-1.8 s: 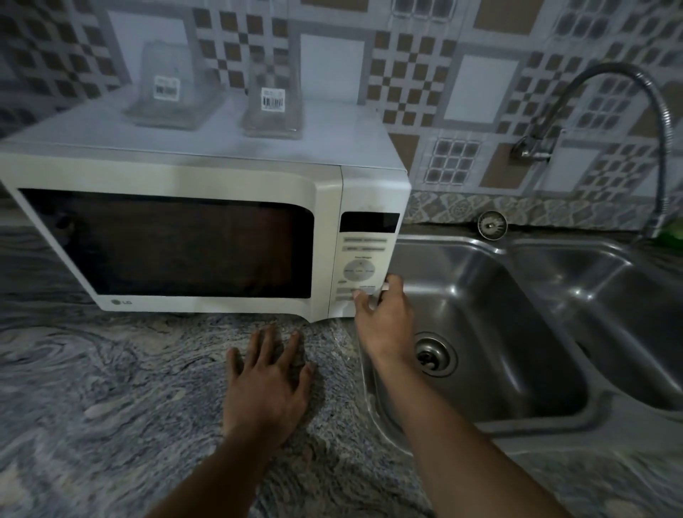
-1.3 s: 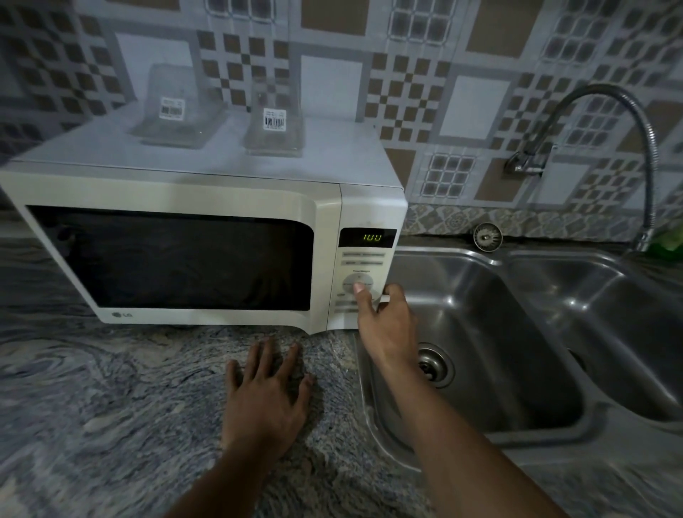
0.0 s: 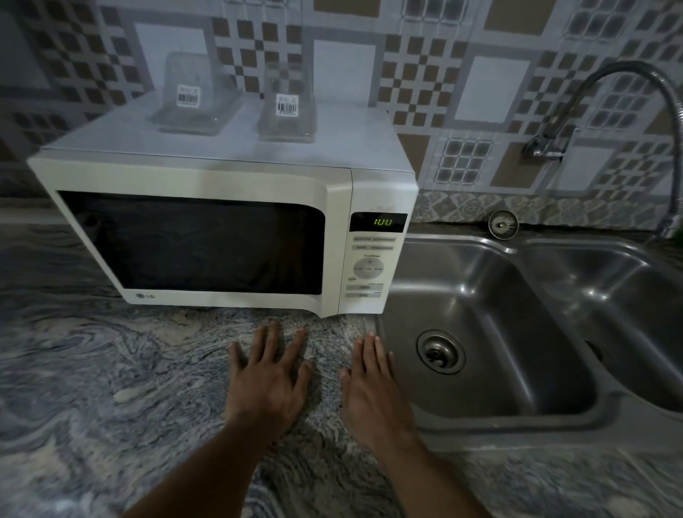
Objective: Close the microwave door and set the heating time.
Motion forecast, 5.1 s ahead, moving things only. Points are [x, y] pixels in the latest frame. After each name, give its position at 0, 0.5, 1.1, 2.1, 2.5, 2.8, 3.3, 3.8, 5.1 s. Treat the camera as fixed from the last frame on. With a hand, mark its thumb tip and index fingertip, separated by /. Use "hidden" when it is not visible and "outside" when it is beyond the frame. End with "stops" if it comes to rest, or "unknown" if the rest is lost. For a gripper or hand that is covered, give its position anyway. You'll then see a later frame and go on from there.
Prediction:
left hand: [309, 358]/[300, 320] [305, 364]/[297, 325] [305, 365]/[297, 327] [306, 366]/[297, 327] [305, 366]/[295, 326] [307, 366]/[297, 327] [312, 366]/[306, 327] [314, 365]/[305, 326] [330, 222]/[333, 253]
right hand: [346, 370]/[361, 335] [339, 372]/[354, 333] [337, 371]/[353, 333] [336, 369]/[354, 333] [336, 369]/[354, 333] [336, 368]/[354, 333] [358, 306]/[388, 286] [368, 294]/[380, 290] [376, 189]/[378, 158]

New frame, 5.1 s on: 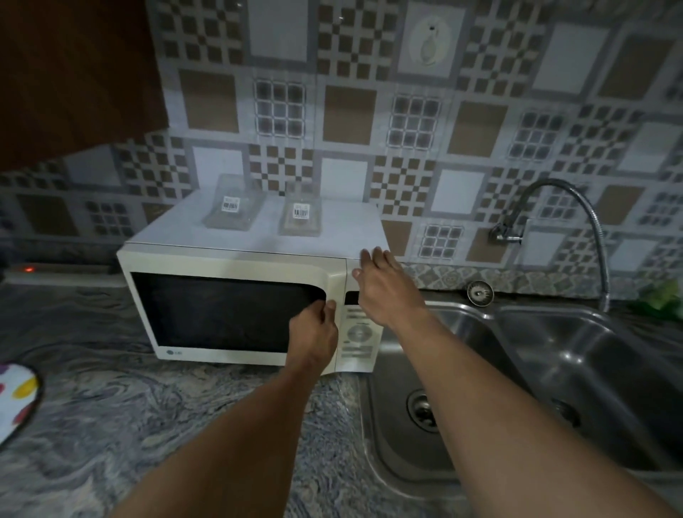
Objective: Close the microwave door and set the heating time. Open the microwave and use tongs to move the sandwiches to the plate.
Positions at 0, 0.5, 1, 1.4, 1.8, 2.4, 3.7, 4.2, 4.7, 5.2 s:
white microwave door with dark window: [235, 314] [237, 314] [227, 330] [200, 362] [188, 378] [100, 423] [38, 412] [16, 396] stops
left hand: [329, 299]/[331, 323] [329, 302]/[330, 327] [317, 331]/[321, 360] [240, 311]/[228, 328] [234, 305]/[179, 291] [126, 315]/[92, 283] [64, 280]/[80, 271] outside outside outside
right hand: [364, 274]/[367, 251] [373, 270]/[363, 250] [367, 280]/[366, 251] [337, 279]/[348, 269] [314, 282]/[329, 268] [256, 285]/[262, 245] [123, 251]/[153, 237] outside outside outside/[16, 376]

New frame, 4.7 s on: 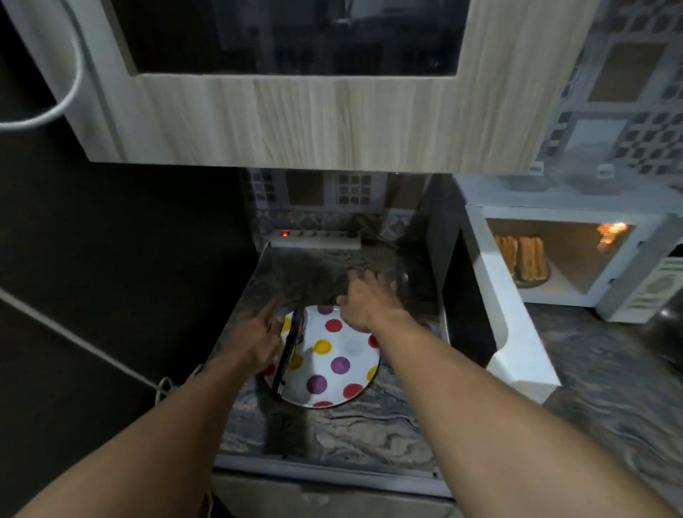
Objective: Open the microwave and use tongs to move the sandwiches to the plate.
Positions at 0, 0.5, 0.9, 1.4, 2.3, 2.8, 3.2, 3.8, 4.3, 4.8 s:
polka-dot plate: [322, 356] [322, 356] [320, 358] [313, 353] [302, 357] [297, 417] outside outside outside outside
metal tongs: [289, 348] [289, 348] [289, 348] [279, 344] [257, 351] [229, 408] outside outside outside [659, 426]
left hand: [279, 315]/[273, 298] [278, 330]/[274, 314] [275, 341]/[274, 338] [265, 329]/[267, 327] [238, 338]/[245, 323] [202, 391]/[206, 359] [235, 495]/[258, 446] outside outside [619, 397]/[610, 374]
right hand: [340, 297]/[352, 275] [348, 337]/[363, 313] [354, 348]/[369, 321] [345, 341]/[352, 336] [342, 341]/[348, 325] [354, 385]/[362, 366] outside/[499, 500] outside outside outside

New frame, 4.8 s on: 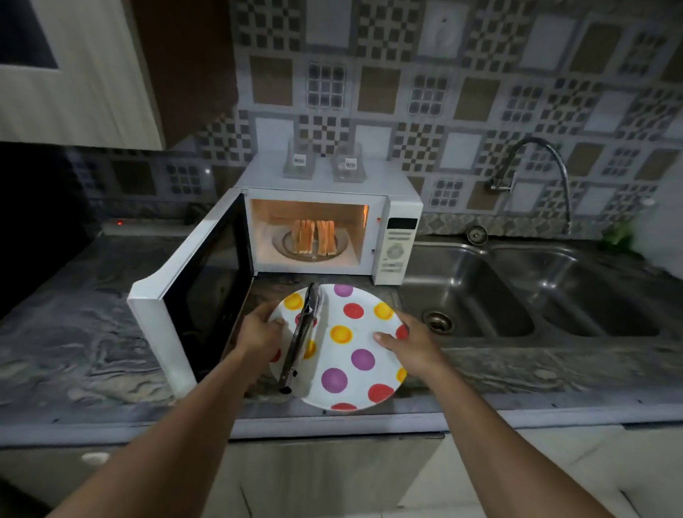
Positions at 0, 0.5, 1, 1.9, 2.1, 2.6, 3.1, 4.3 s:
polka-dot plate: [339, 346] [321, 328] [319, 327] [319, 328] [320, 323] stops
metal tongs: [299, 336] [290, 324] [291, 324] [291, 326] [291, 325] [297, 325] [311, 295] [335, 272]
left hand: [278, 320]/[285, 306] [276, 310]/[274, 299] [279, 312]/[274, 303] [278, 315]/[275, 307] [277, 300]/[276, 303] [309, 303]/[297, 313] [312, 275]/[311, 276] [288, 314]/[276, 302]
right hand: [373, 337]/[379, 322] [344, 317]/[354, 306] [343, 314]/[353, 308] [343, 317]/[358, 306] [342, 308]/[358, 300] [302, 323]/[307, 332] [305, 309]/[311, 311] [336, 280]/[345, 295]

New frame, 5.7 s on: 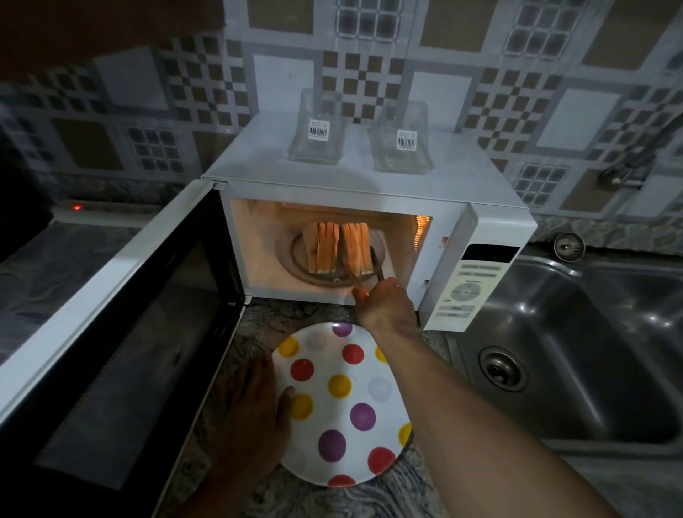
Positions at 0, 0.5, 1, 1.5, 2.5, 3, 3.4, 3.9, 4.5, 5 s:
metal tongs: [364, 278] [367, 269] [376, 270] [389, 318] [378, 415] [386, 397] [365, 306] [336, 266] [327, 260] [343, 268]
triangular sandwich: [357, 248] [359, 246] [372, 245] [383, 289] [369, 382] [371, 393] stops
left hand: [290, 385]/[266, 354] [289, 387]/[266, 371] [285, 390]/[264, 370] [287, 386]/[265, 355] [291, 386]/[262, 357] [290, 387]/[262, 356] [288, 387]/[263, 362] stops
right hand: [359, 288]/[376, 292] [369, 281]/[379, 284] [376, 280]/[389, 285] [393, 335]/[409, 343] [381, 445]/[411, 437] [386, 422]/[421, 414] [357, 314]/[384, 324] [317, 272]/[339, 281] [328, 271]/[334, 272] [342, 279]/[350, 283]

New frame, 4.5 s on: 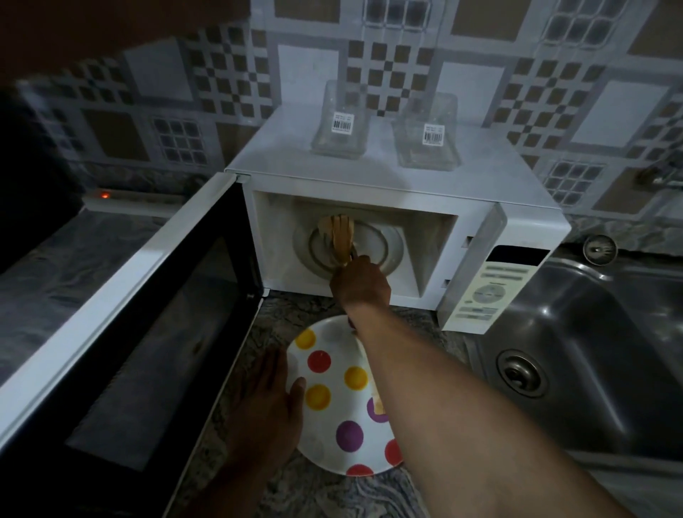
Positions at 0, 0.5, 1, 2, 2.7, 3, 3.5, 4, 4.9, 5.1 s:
metal tongs: [346, 256] [361, 265] [368, 305] [367, 429] [370, 439] [374, 428] [371, 400] [354, 349] [378, 299] [384, 299]
triangular sandwich: [340, 236] [352, 241] [359, 269] [354, 390] [355, 409] stops
left hand: [297, 382]/[277, 360] [299, 381]/[279, 359] [302, 380]/[278, 350] [299, 383]/[278, 353] [299, 384]/[277, 354] [299, 386]/[278, 354] [300, 381]/[278, 352] [310, 341]/[314, 368] [374, 273]/[378, 274] [379, 271]/[386, 271]
right hand: [346, 267]/[353, 269] [361, 276]/[368, 280] [369, 310]/[388, 320] [369, 449]/[396, 442] [368, 460]/[404, 453] [369, 454]/[409, 448] [366, 426]/[405, 418] [354, 368]/[363, 378] [373, 396]/[378, 373] [393, 404]/[390, 387]

